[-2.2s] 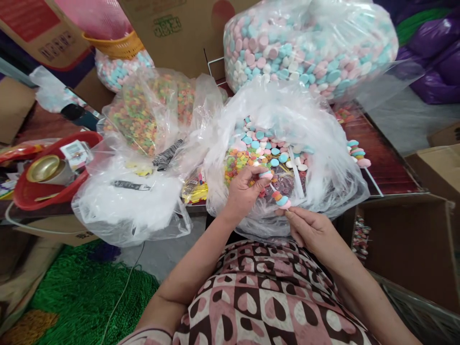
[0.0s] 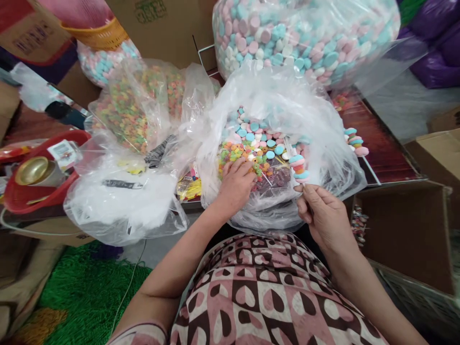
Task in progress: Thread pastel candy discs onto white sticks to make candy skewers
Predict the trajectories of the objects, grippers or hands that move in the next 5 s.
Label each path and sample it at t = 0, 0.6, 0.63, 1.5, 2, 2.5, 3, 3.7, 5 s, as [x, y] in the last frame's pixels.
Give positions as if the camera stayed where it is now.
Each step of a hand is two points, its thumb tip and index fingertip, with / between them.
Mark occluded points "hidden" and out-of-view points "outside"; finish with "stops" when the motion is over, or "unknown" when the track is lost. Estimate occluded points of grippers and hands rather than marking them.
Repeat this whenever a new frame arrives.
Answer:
candy skewer on white stick: [300, 174] [274, 191] [274, 191] [284, 181] [286, 182] [286, 183] [275, 190] [278, 188] [282, 189]
pink candy disc: [298, 163] [266, 182] [265, 181] [279, 170] [282, 171] [281, 172] [268, 181] [270, 177] [275, 179]
left hand: [253, 180]/[258, 182] [252, 161]/[246, 162] [252, 161]/[246, 162] [254, 173]/[259, 170] [257, 186]/[258, 187] [255, 184]/[257, 185] [255, 163]/[247, 165] [254, 164]/[248, 165] [260, 163]/[255, 165]
right hand: [303, 183]/[296, 189] [280, 198]/[273, 207] [280, 198]/[273, 206] [288, 188]/[282, 196] [290, 189]/[283, 196] [290, 192]/[284, 198] [281, 197]/[274, 205] [286, 195]/[278, 202] [288, 195]/[282, 204]

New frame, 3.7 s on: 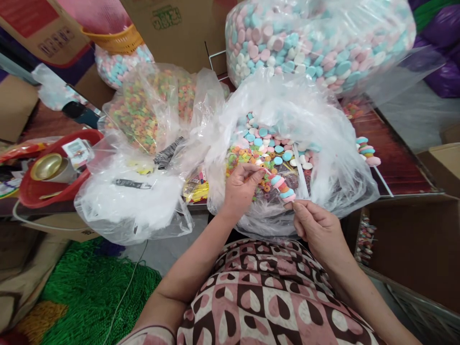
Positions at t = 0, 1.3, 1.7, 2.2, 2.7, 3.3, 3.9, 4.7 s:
candy skewer on white stick: [287, 195] [290, 196] [286, 197] [310, 183] [327, 183] [319, 181] [310, 167] [304, 174]
pink candy disc: [279, 183] [283, 185] [281, 186] [308, 174] [326, 172] [317, 171] [310, 155] [301, 161]
orange gummy ring: [264, 171] [267, 169] [274, 171] [305, 166] [324, 162] [315, 159] [306, 141] [298, 149]
blue candy disc: hidden hidden hidden hidden hidden hidden [298, 179] [276, 179]
left hand: [263, 169]/[257, 170] [269, 168]/[263, 171] [274, 172]/[270, 172] [283, 162]/[289, 157] [277, 158]/[279, 157] [284, 160]/[289, 156] [286, 177]/[274, 178] [282, 176]/[278, 174]
right hand: [295, 202]/[286, 209] [297, 202]/[290, 211] [291, 205]/[284, 211] [307, 197]/[300, 201] [326, 193]/[313, 196] [319, 191]/[311, 197] [297, 181]/[297, 183] [302, 185]/[295, 188]

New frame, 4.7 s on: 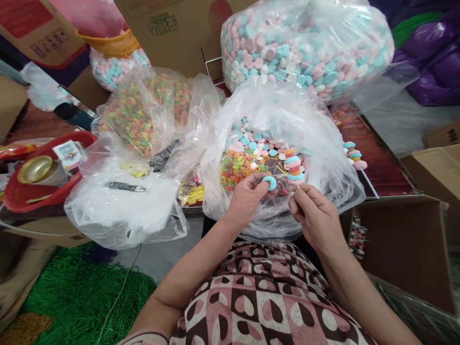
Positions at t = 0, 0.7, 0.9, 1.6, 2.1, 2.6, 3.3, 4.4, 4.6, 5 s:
candy skewer on white stick: [296, 177] [283, 202] [283, 202] [277, 199] [273, 195] [327, 182] [367, 155] [364, 158] stops
pink candy disc: [293, 165] [276, 193] [276, 193] [274, 190] [267, 190] [322, 174] hidden hidden hidden hidden
orange gummy ring: [290, 153] [270, 183] [269, 184] hidden hidden hidden hidden hidden hidden hidden
blue candy disc: [270, 182] [263, 174] [261, 173] [268, 177] [260, 179] [310, 156] [364, 143] [356, 144] stops
left hand: [275, 179]/[272, 177] [266, 175]/[261, 167] [266, 175]/[261, 168] [269, 180]/[271, 174] [266, 164]/[265, 174] [255, 160]/[262, 155] [254, 173]/[257, 170] [242, 170]/[245, 168] [243, 170]/[246, 169] [246, 171]/[250, 168]
right hand: [294, 188]/[288, 191] [288, 214]/[277, 215] [286, 216]/[276, 216] [280, 210]/[271, 215] [280, 205]/[276, 210] [331, 194]/[322, 203] [365, 166]/[354, 157] [289, 167]/[293, 173] [292, 165]/[295, 171] [292, 162]/[290, 169]

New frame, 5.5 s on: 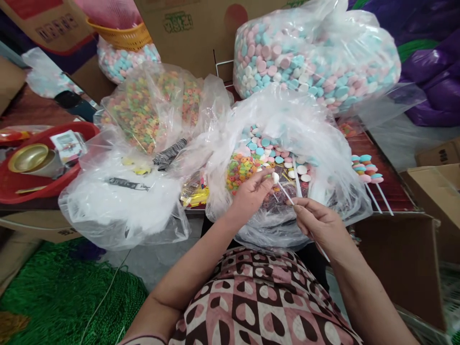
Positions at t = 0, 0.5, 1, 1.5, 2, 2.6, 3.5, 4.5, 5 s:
white stick: [295, 206] [298, 203] [279, 160] [288, 170] [294, 181] [290, 206] [300, 206] [292, 221] [289, 216]
white candy disc: [275, 177] [262, 176] [256, 177] [254, 174] [268, 184] [265, 184] [258, 185] [264, 187] [270, 188]
blue candy disc: hidden hidden hidden [269, 179] [273, 182] [264, 180] [256, 182] [266, 185] [273, 190]
left hand: [275, 178]/[277, 170] [262, 170]/[263, 172] [255, 175]/[258, 170] [255, 175]/[254, 169] [274, 181]/[279, 182] [274, 182]/[271, 182] [267, 180]/[262, 182] [270, 184]/[266, 181] [278, 191]/[276, 183]
right hand: [292, 204]/[287, 203] [294, 199]/[287, 201] [281, 161]/[279, 156] [269, 176]/[268, 180] [274, 182]/[277, 185] [282, 192]/[271, 199] [298, 187]/[292, 189] [287, 220]/[272, 210] [283, 216]/[270, 208]

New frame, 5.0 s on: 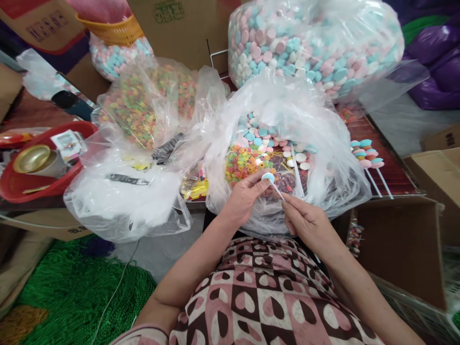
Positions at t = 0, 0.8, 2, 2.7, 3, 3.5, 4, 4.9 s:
white stick: [287, 203] [287, 204] [321, 194] [315, 197] [307, 198] [308, 198] [308, 199] [298, 204]
white candy disc: [267, 176] [269, 178] [317, 177] [312, 181] [302, 183] [302, 182] [302, 184] [292, 191]
blue candy disc: [270, 178] [272, 181] [319, 182] [314, 186] [303, 187] [304, 187] [304, 188] [295, 196]
left hand: [275, 178]/[273, 171] [272, 183]/[274, 174] [289, 186]/[292, 192] [273, 177]/[273, 178] [277, 181]/[274, 179] [279, 181]/[274, 179] [277, 182]/[272, 183] [275, 165]/[276, 169]
right hand: [281, 203]/[268, 196] [281, 203]/[269, 201] [319, 187]/[310, 191] [314, 190]/[305, 195] [304, 193]/[296, 198] [305, 193]/[296, 198] [304, 195]/[294, 199] [296, 208]/[286, 209]

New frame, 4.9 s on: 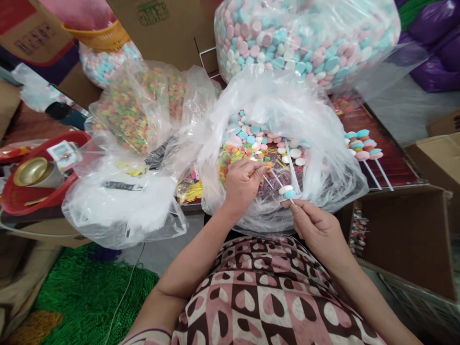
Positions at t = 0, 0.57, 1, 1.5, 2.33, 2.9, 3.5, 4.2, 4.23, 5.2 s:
white stick: [293, 202] [311, 190] [308, 193] [296, 203] [303, 197] [297, 193] [301, 194] [302, 195] [302, 195] [291, 173]
white candy disc: [286, 190] [307, 175] [304, 178] [289, 190] [299, 185] [290, 181] [297, 182] [298, 182] [298, 182] [290, 159]
blue candy disc: [289, 195] [309, 180] [306, 183] [293, 195] [301, 189] [293, 186] [299, 187] [300, 187] [300, 187] [291, 164]
orange gummy ring: [268, 165] [304, 170] [301, 173] [285, 186] [297, 181] [287, 177] [295, 178] [296, 177] [295, 177] [289, 153]
blue and white candy disc: hidden hidden hidden hidden hidden [263, 149] hidden hidden hidden [272, 174]
left hand: [267, 164]/[269, 167] [277, 176]/[278, 174] [274, 179]/[274, 181] [270, 165]/[269, 167] [249, 139]/[251, 138] [266, 146]/[262, 148] [256, 143]/[257, 145] [251, 151]/[254, 148] [252, 151]/[254, 148] [270, 166]/[266, 170]
right hand: [290, 207]/[281, 208] [304, 187]/[295, 191] [305, 191]/[296, 194] [294, 204]/[284, 207] [298, 195]/[290, 201] [292, 192]/[282, 196] [296, 193]/[286, 195] [297, 192]/[288, 196] [297, 192]/[288, 196] [282, 169]/[283, 179]

